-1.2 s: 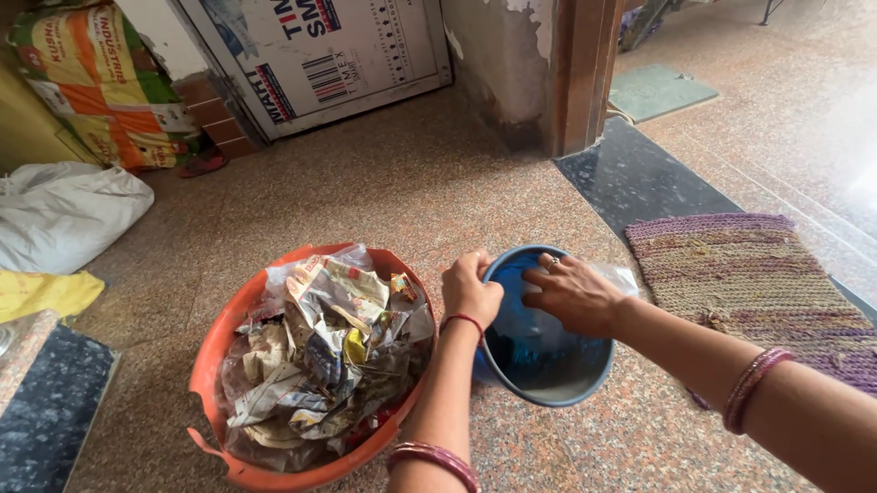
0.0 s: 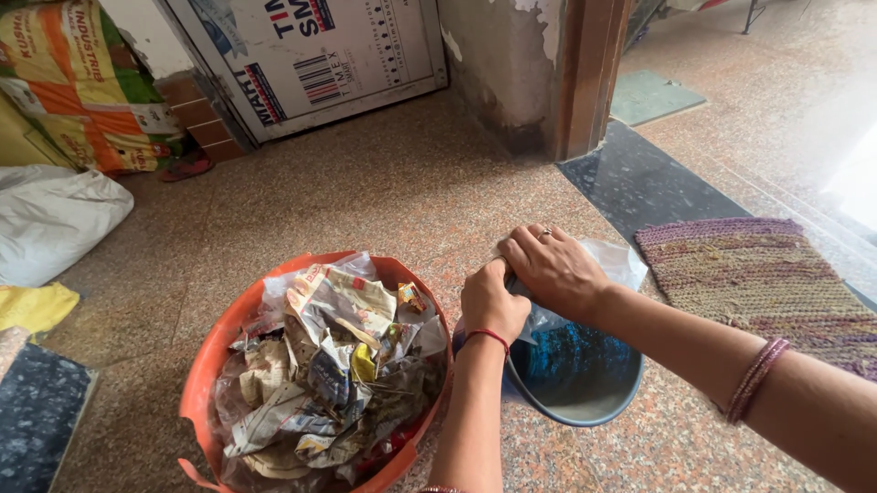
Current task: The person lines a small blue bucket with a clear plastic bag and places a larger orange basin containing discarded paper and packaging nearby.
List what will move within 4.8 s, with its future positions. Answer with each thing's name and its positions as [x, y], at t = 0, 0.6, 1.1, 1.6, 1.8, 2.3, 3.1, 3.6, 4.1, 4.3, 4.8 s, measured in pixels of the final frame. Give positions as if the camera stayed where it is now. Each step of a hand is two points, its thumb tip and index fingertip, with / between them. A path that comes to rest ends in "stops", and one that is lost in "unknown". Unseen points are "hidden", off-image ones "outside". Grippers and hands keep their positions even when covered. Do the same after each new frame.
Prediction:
small blue bucket: [571, 351] [555, 350] [553, 351] [562, 353] [578, 354] [578, 352] [581, 326] [587, 330] [595, 335] [583, 338] [585, 329]
clear plastic bag: [592, 275] [567, 284] [558, 290] [567, 303] [577, 299] [585, 287] [583, 277] [585, 277] [593, 279] [582, 281] [583, 276]
left hand: [518, 291]/[515, 270] [489, 294]/[497, 271] [479, 301]/[481, 296] [492, 304]/[494, 299] [522, 310]/[504, 313] [517, 295]/[503, 292] [539, 260]/[516, 278] [536, 271]/[518, 287] [531, 294]/[520, 294] [516, 294]/[512, 293] [536, 283]/[514, 290]
right hand: [518, 273]/[504, 247] [515, 276]/[509, 256] [519, 277]/[510, 252] [566, 282]/[567, 264] [567, 277]/[562, 257] [523, 282]/[520, 272] [560, 263]/[548, 236] [581, 265]/[572, 240] [559, 274]/[537, 253] [534, 276]/[522, 262] [553, 265]/[530, 243]

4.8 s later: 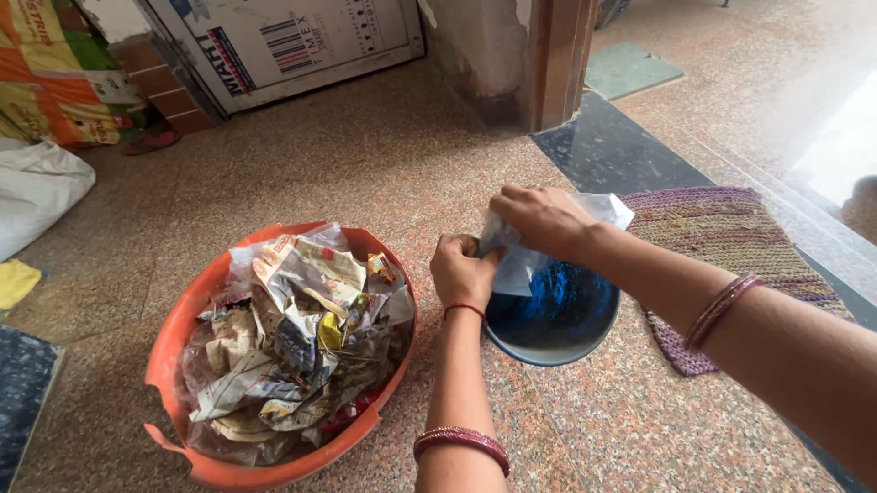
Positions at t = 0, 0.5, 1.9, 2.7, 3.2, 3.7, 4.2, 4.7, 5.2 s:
small blue bucket: [548, 294] [550, 293] [516, 279] [508, 296] [529, 291] [540, 285] [541, 280] [538, 278] [537, 286]
clear plastic bag: [547, 242] [551, 247] [552, 257] [523, 262] [488, 273] [531, 334] [531, 326] [528, 319] [540, 319]
left hand: [502, 251]/[481, 258] [497, 253]/[481, 262] [471, 241]/[458, 240] [442, 266]/[444, 221] [468, 263]/[478, 215] [502, 255]/[516, 212] [504, 243]/[521, 206] [497, 241]/[512, 203] [504, 244]/[524, 210]
right hand: [518, 233]/[496, 211] [562, 232]/[547, 207] [554, 245]/[562, 238] [539, 234]/[530, 203] [486, 265]/[482, 238] [504, 305]/[488, 295] [519, 300]/[505, 302] [505, 286]/[494, 291] [554, 345]/[536, 335]

